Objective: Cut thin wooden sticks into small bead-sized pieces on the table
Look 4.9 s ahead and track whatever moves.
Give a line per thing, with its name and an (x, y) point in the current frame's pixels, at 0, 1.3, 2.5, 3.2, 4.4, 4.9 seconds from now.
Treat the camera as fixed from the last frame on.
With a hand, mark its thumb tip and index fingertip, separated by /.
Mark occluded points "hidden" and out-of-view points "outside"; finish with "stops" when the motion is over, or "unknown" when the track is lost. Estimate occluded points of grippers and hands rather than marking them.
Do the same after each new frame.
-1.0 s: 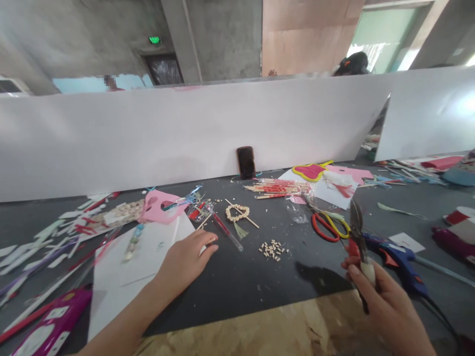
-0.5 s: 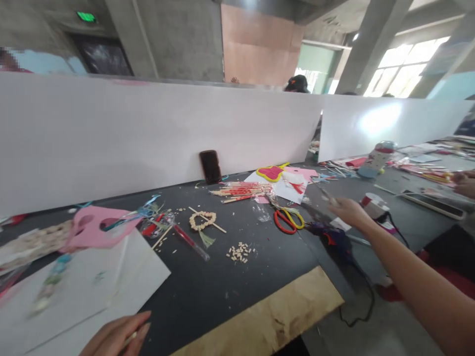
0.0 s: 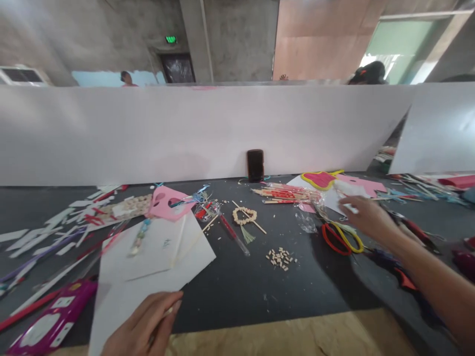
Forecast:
short thin wooden stick: hidden hidden (217, 234) (221, 236) (224, 239) (226, 241)
beaded heart ornament with tassel on a stick: (245, 216) (243, 212) (244, 187) (222, 179) (228, 180) hidden
right hand: (338, 205)/(336, 209) (269, 220)/(270, 211) (261, 179)/(263, 173) (237, 167)/(240, 163) (240, 169)/(244, 164) unknown

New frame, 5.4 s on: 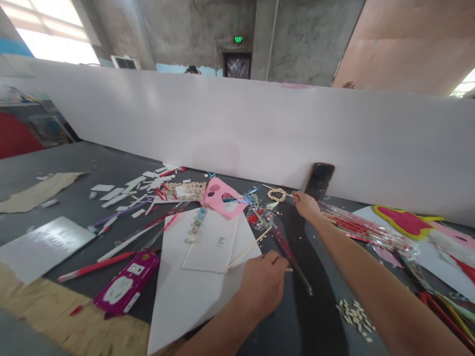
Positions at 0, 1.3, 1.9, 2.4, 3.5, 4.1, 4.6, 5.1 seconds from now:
beaded heart ornament with tassel on a stick: hidden (291, 203) (288, 201) (285, 206) (288, 207) (297, 200) (304, 191) (288, 201)
left hand: (281, 271)/(287, 270) (281, 267)/(284, 259) (278, 208)/(274, 203) (275, 208)/(271, 204) (285, 205)/(283, 201) (288, 181)/(289, 184) (295, 169)/(293, 171) (277, 179)/(273, 180)

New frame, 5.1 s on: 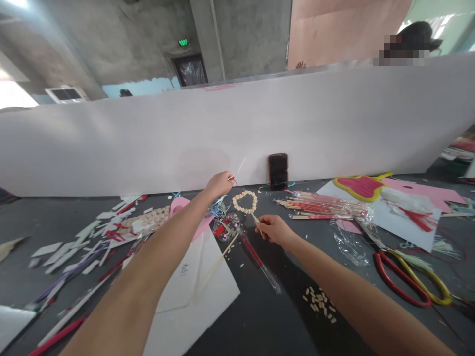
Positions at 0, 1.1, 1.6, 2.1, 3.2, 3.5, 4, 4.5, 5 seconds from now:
short thin wooden stick: hidden hidden hidden hidden (297, 318) (286, 338) (296, 335) (303, 331) (306, 338)
beaded heart ornament with tassel on a stick: (245, 202) (251, 206) (250, 208) (251, 213) stops

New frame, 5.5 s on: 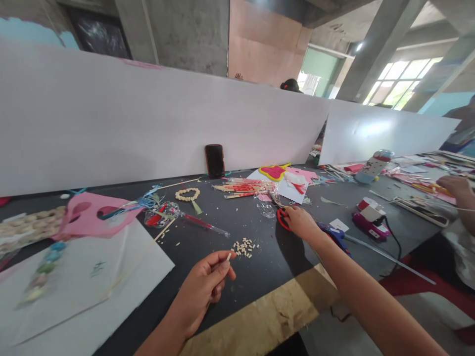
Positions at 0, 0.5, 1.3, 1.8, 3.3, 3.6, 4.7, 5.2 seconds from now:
short thin wooden stick: (227, 260) (228, 261) (228, 259) (208, 240) (208, 253) stops
scissors with red and yellow handles: (283, 214) (284, 212) (296, 219) (245, 245) (242, 261) stops
left hand: (234, 257)/(236, 256) (235, 258)/(237, 258) (233, 257)/(234, 258) (213, 239)/(212, 243) (219, 248)/(217, 255) (220, 248)/(217, 255) (219, 248)/(220, 263) (222, 247)/(220, 256)
right hand: (281, 217)/(283, 210) (278, 209)/(280, 205) (302, 218)/(284, 213) (241, 259)/(238, 233) (239, 274)/(232, 247) stops

